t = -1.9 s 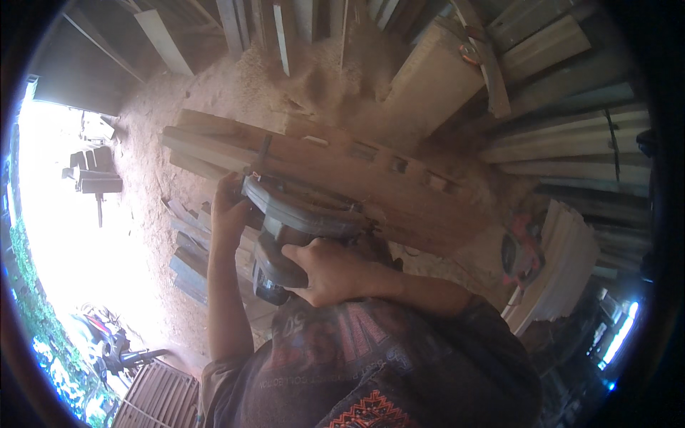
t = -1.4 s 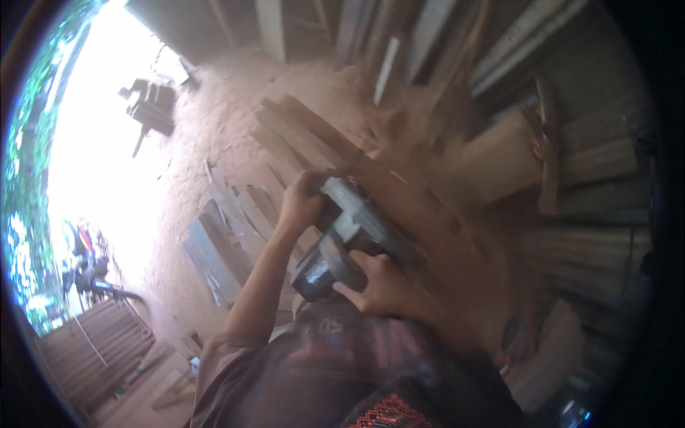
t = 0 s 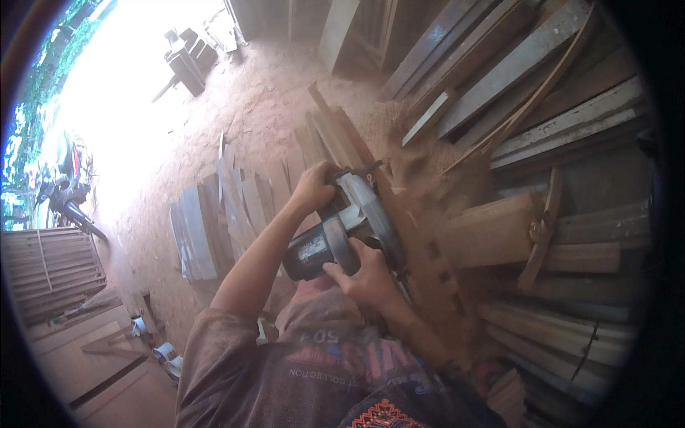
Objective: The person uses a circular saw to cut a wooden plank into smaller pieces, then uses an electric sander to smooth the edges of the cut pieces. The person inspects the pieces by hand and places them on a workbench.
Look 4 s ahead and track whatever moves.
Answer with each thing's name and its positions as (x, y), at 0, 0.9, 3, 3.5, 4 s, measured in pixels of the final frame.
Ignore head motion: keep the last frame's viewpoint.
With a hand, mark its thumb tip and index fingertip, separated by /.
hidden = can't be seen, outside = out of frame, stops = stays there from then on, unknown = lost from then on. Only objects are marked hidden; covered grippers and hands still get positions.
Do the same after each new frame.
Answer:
circular saw: (345, 227) (346, 217) (342, 202) (333, 190) (332, 188)
left hand: (332, 188)/(336, 169) (333, 180)/(337, 162) (330, 165)/(342, 138) (317, 151)/(330, 133) (318, 147)/(329, 130)
right hand: (329, 265)/(336, 250) (331, 258)/(337, 245) (320, 236)/(334, 221) (302, 220)/(318, 208) (303, 213)/(319, 202)

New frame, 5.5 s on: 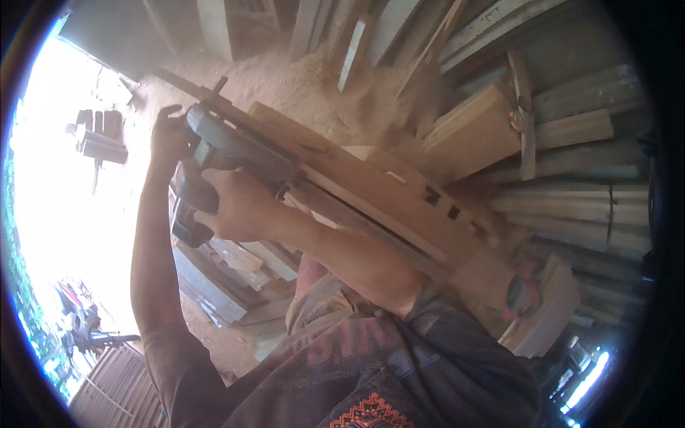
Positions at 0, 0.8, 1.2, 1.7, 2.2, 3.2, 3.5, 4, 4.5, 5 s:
circular saw: (219, 163) (369, 365) (396, 369) (394, 362) (368, 356) (366, 343) (366, 343) (366, 343) (366, 343) hidden
thin grey-blue wooden offcut: hidden (376, 229) (376, 229) (376, 229) (376, 229) (376, 229) (376, 229) (344, 198) (382, 230) (437, 155)
left hand: (194, 130)/(182, 107) (331, 362)/(303, 361) (389, 368)/(380, 371) (425, 360)/(420, 363) (419, 365)/(411, 371) (417, 364)/(410, 369) (419, 364)/(408, 369) (392, 337)/(380, 335) (416, 307)/(407, 297) (392, 320)/(388, 312)
right hand: (199, 213)/(205, 186) (397, 390)/(387, 386) (405, 374)/(398, 369) (406, 367)/(400, 362) (376, 356)/(369, 354) (383, 344)/(379, 338) (389, 317)/(386, 309) (416, 251)/(408, 223) (443, 297)/(448, 264) (465, 267)/(491, 235)

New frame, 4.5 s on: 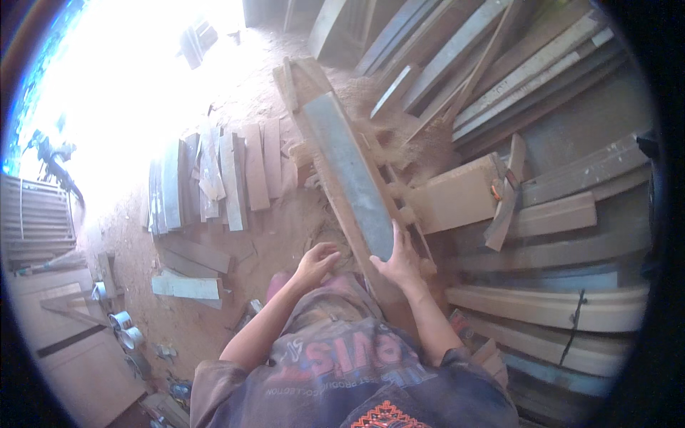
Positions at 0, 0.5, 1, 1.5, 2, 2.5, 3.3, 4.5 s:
thin grey-blue wooden offcut: (351, 171) (430, 141) (406, 133) stops
pale sawn plank with small knots: (330, 182) (330, 182) (334, 200) (430, 256) (305, 186) (430, 236) (385, 237) (410, 257)
left hand: (338, 255)/(334, 247) (305, 257)/(305, 252) (276, 258)/(277, 254) (259, 247)/(260, 245) (237, 260)/(240, 259) (265, 275)/(266, 273) (358, 311)/(358, 301) (359, 347)/(378, 336)
right hand: (372, 260)/(396, 220) (413, 225)/(452, 200) (320, 252)/(347, 242) (394, 293)/(410, 292) (314, 261)/(320, 247) (406, 302)/(415, 297) (381, 277)/(374, 272) (404, 285)/(383, 272)

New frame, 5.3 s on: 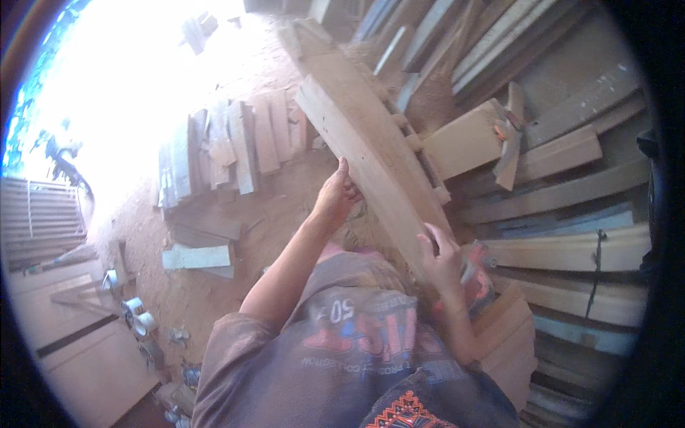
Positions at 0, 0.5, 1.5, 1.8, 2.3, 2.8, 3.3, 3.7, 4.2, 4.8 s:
pale sawn plank with small knots: (369, 177) (333, 197) (379, 129) (389, 118) (347, 102) (326, 85) (335, 88) stops
pale smooth plank with notched end: hidden hidden hidden hidden hidden (486, 329) (482, 336) (483, 333) (521, 298) (443, 120)
left hand: (343, 160)/(359, 165) (299, 183)/(321, 175) (355, 159)/(350, 126) (358, 156)/(356, 131) (328, 108)/(327, 110) (313, 106)/(318, 83) (333, 143)/(332, 114) (341, 168)/(337, 142) (356, 160)/(354, 144) (373, 184)/(394, 168)
right hand: (422, 236)/(426, 225) (412, 257)/(417, 242) (416, 253)/(420, 247) (410, 254)/(416, 252) (382, 240)/(386, 239) (455, 315)/(456, 313) (454, 334)/(474, 344) (469, 334)/(482, 341) (534, 315)/(530, 278) (454, 132)/(449, 133)

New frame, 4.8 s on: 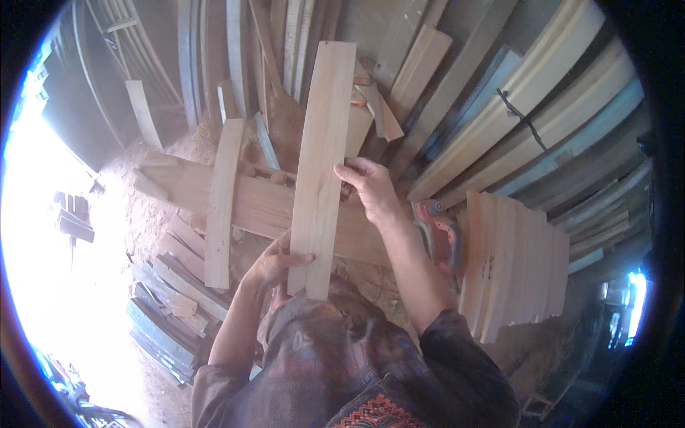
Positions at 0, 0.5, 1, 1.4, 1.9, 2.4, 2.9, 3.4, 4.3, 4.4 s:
pale smooth plank with notched end: (321, 171) (306, 184) (308, 174) (305, 170) (313, 177) (302, 177) (298, 189) (223, 233) (258, 322) (259, 322)
left hand: (312, 259)/(316, 229) (295, 237)/(298, 232) (291, 234)/(288, 229) (288, 203)/(283, 206) (289, 212)/(285, 218) (276, 199)/(301, 207) (269, 214)/(274, 222) (173, 226)/(191, 214) (201, 303)/(205, 307) (202, 306)/(206, 309)
right hand: (336, 168)/(333, 168) (322, 173)/(322, 173) (328, 158)/(328, 162) (325, 173)/(323, 183) (331, 188)/(325, 190) (283, 240)/(299, 227) (313, 223)/(312, 212) (333, 263)/(324, 259) (347, 303)/(326, 272) (346, 303)/(325, 270)

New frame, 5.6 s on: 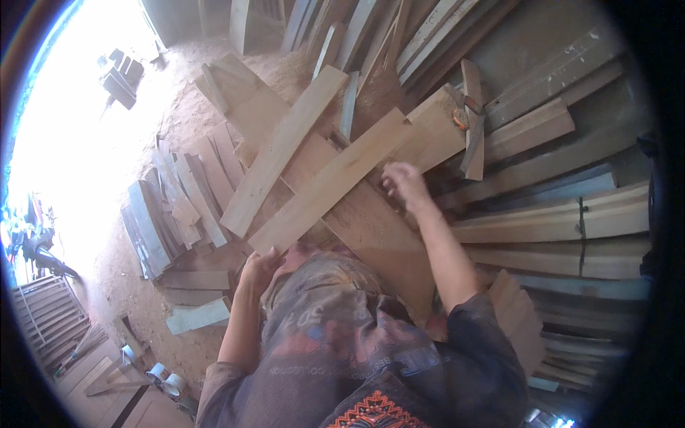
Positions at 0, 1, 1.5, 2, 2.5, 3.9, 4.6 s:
pale smooth plank with notched end: (330, 182) (273, 143) (275, 147) (289, 160) (293, 169) (305, 172) (281, 142)
left hand: (272, 246)/(276, 241) (198, 191)/(201, 192) (198, 198)/(205, 196) (227, 221)/(231, 224) (206, 223)/(214, 224) (221, 232)/(215, 229) (202, 202)/(206, 199)
right hand: (387, 166)/(388, 171) (280, 146)/(289, 153) (279, 150)/(286, 157) (316, 147)/(329, 150) (210, 309)/(197, 305) (309, 167)/(310, 177) (291, 140)/(292, 152)

